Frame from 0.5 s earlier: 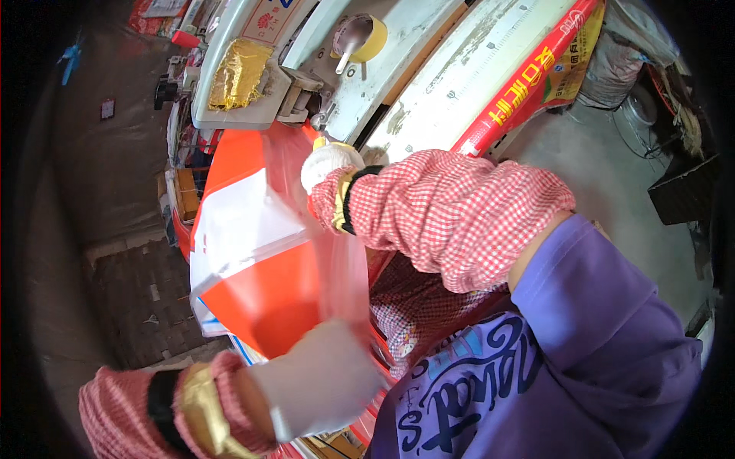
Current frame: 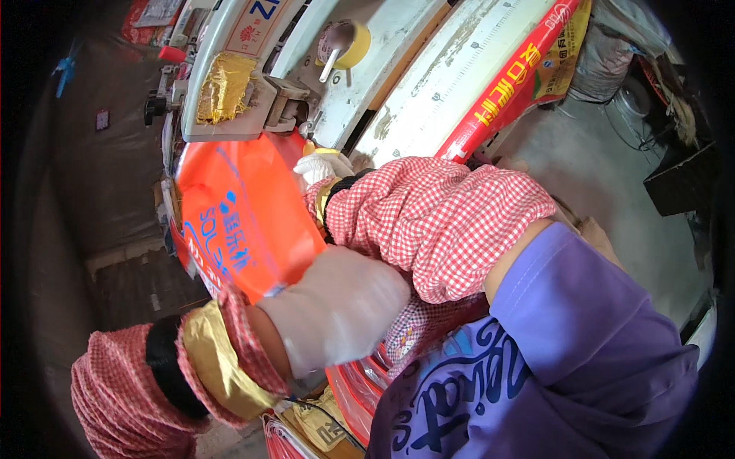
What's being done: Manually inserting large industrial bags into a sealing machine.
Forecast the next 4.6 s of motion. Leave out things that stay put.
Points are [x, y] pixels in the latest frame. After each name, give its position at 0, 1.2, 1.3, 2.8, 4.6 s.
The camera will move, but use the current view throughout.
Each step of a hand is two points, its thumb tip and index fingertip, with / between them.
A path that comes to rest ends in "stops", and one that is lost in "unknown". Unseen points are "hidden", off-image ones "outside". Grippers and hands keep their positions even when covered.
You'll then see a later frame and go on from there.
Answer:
large orange and white printed bag with clear liner: [250, 218] [206, 201] [203, 200] [276, 290] [286, 337]
left hand: [376, 322]/[374, 306] [280, 151]/[284, 150] [275, 155]/[276, 154] [274, 352]/[274, 352] [331, 395]/[327, 385]
right hand: [286, 184]/[291, 180] [290, 188]/[290, 170] [292, 194]/[288, 168] [326, 355]/[305, 349] [253, 277]/[253, 254]

